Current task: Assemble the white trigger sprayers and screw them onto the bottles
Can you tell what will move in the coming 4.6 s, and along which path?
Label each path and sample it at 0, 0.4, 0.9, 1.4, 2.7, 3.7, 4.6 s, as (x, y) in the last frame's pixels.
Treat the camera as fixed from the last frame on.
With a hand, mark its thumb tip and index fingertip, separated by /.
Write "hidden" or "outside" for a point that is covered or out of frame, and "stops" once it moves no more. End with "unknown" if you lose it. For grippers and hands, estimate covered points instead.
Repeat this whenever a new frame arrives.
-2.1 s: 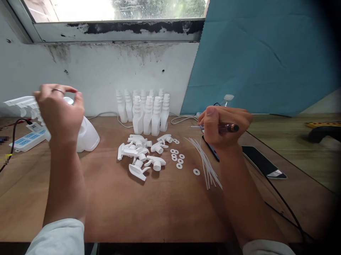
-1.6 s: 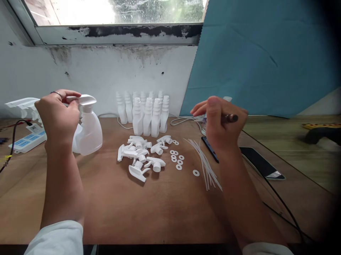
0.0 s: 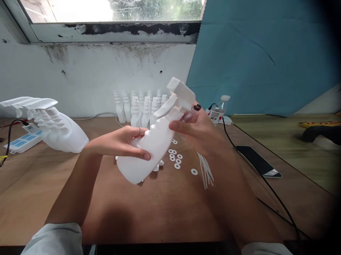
clear-handled screwdriver: (191, 113) (228, 105) hidden hidden (199, 122) (182, 127) (178, 125)
white plastic bottle: (148, 151) (148, 148) (102, 108) (125, 119) (125, 111) stops
white trigger sprayer head: (180, 96) (238, 62) hidden hidden (147, 118) (149, 133) (144, 128)
left hand: (151, 159)/(158, 148) (140, 123)/(146, 134) (98, 103)/(100, 106) (125, 123)/(119, 118) (146, 119)/(151, 118) (154, 124)/(149, 132) (147, 118)/(141, 130)
right hand: (167, 123)/(167, 106) (199, 93)/(184, 92) unknown

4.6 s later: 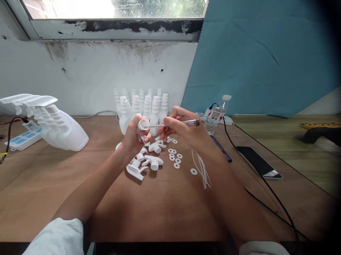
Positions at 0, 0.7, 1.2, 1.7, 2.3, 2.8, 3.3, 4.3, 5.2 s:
clear-handled screwdriver: (178, 124) (176, 127) (162, 142) (173, 127) (169, 131) (166, 136) (189, 127) (193, 151) (203, 151)
white trigger sprayer head: (143, 127) (140, 124) (136, 121) (139, 123) (138, 122) (137, 123) (140, 125) (113, 145) (108, 148)
left hand: (147, 117)/(141, 129) (143, 115)/(137, 125) (137, 115)/(133, 125) (142, 113)/(137, 125) (139, 112)/(137, 127) (140, 115)/(138, 127) (150, 130)/(142, 127) (116, 138)/(115, 144) (39, 134)/(54, 136)
right hand: (162, 118)/(174, 125) (159, 117)/(174, 127) (150, 132)/(158, 143) (160, 116)/(170, 129) (157, 120)/(165, 131) (155, 127)/(162, 137) (184, 117)/(180, 124) (184, 148)/(188, 156) (200, 143)/(198, 150)

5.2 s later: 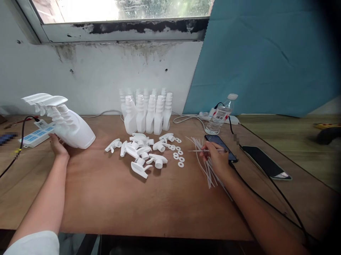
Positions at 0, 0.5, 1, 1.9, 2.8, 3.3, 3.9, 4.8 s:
clear-handled screwdriver: (208, 150) (206, 151) (207, 152) (198, 121) (203, 111) (268, 99) (237, 108) (204, 116)
white plastic bottle: (80, 132) (89, 133) (95, 134) (138, 133) (138, 155) (109, 117) (119, 116) (121, 115)
white trigger sprayer head: (55, 101) (68, 103) (77, 104) (149, 87) (186, 89) (303, 44) (230, 82) (187, 114)
thin white dip tube: hidden hidden hidden hidden hidden (215, 106) (216, 131) (199, 152)
left hand: (50, 132)/(63, 134) (62, 130)/(81, 128) unknown
right hand: (205, 142)/(203, 149) (203, 142)/(202, 149) (204, 142)/(202, 150) (179, 119)/(181, 118) (187, 109)/(176, 105) (284, 63)/(264, 65) (244, 76)/(227, 92) (191, 116)/(192, 121)

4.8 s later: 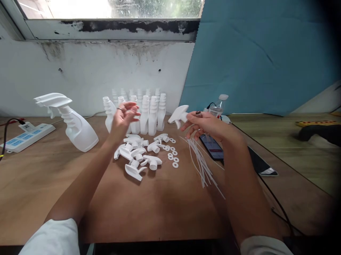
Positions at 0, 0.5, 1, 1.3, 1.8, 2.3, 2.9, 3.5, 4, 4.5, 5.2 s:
clear-handled screwdriver: (196, 117) (194, 122) (179, 131) (173, 135) (172, 126) (167, 127) (165, 124) (188, 141) (185, 144) (188, 144) (190, 142)
white trigger sprayer head: (180, 115) (147, 138) (148, 137) (144, 133) (146, 137) (144, 135) (143, 133) (117, 143) (115, 146) (109, 147) (109, 147)
left hand: (135, 106)/(135, 105) (152, 124)/(151, 131) (149, 121)/(146, 128) (144, 118)/(141, 126) (148, 120)/(143, 127) unknown
right hand: (184, 116)/(185, 121) (192, 95)/(176, 123) (161, 126)/(168, 137) (157, 127)/(167, 140) (164, 117)/(168, 127) (161, 114)/(160, 126) (163, 115)/(161, 123) (185, 133)/(184, 140) (179, 141)/(177, 142) (179, 139)/(177, 146) (188, 132)/(184, 142)

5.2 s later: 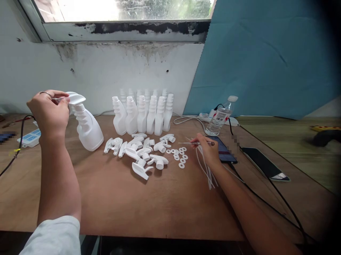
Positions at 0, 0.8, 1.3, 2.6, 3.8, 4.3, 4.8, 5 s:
clear-handled screwdriver: (198, 143) (198, 113) (217, 102) hidden (218, 150) (210, 143) (186, 161) (189, 158)
white plastic bottle: (90, 131) (160, 152) (159, 141) (96, 88) (109, 113) (113, 116) stops
white trigger sprayer head: (74, 100) (180, 96) (204, 76) hidden (209, 131) (195, 130) (160, 168) (158, 171)
thin white dip tube: hidden hidden hidden hidden (200, 165) (197, 167) (201, 182) (201, 182)
left hand: (71, 98)/(69, 93) (161, 133)/(153, 106) (155, 146)/(157, 130) (90, 97)/(84, 90) (114, 122)/(107, 118) (120, 107)/(119, 103) (158, 166)/(161, 167) (154, 160)/(162, 175)
right hand: (197, 134)/(192, 143) (171, 108)/(176, 105) (198, 98)/(192, 99) unknown

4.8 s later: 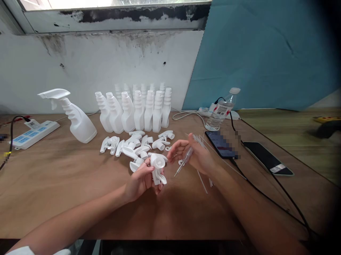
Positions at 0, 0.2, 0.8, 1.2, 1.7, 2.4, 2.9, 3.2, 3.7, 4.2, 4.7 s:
clear-handled screwdriver: (185, 159) (188, 156) (188, 168) (184, 163) (179, 164) (181, 173) (183, 185) (183, 199) (179, 210) (177, 204) (180, 203)
white trigger sprayer head: (158, 168) (156, 171) (156, 175) (154, 177) (152, 178) (152, 180) (151, 179) (152, 180) (153, 178) (155, 173) (156, 172)
left hand: (155, 166)/(159, 166) (151, 159)/(160, 175) (158, 166)/(155, 169) (157, 166)/(156, 167) (156, 164)/(152, 171) (157, 165)/(153, 173) (159, 164)/(152, 171) (160, 164)/(153, 171) (157, 163)/(153, 172) (155, 160)/(157, 170) (153, 161)/(154, 167)
right hand: (190, 132)/(174, 154) (200, 131)/(184, 154) (178, 156)/(179, 172) (174, 152)/(176, 166) (172, 156)/(169, 169) (162, 170)/(175, 178) (160, 177)/(176, 184) (162, 184)/(177, 196) (160, 188)/(173, 203) (163, 181)/(172, 196) (165, 178)/(176, 194)

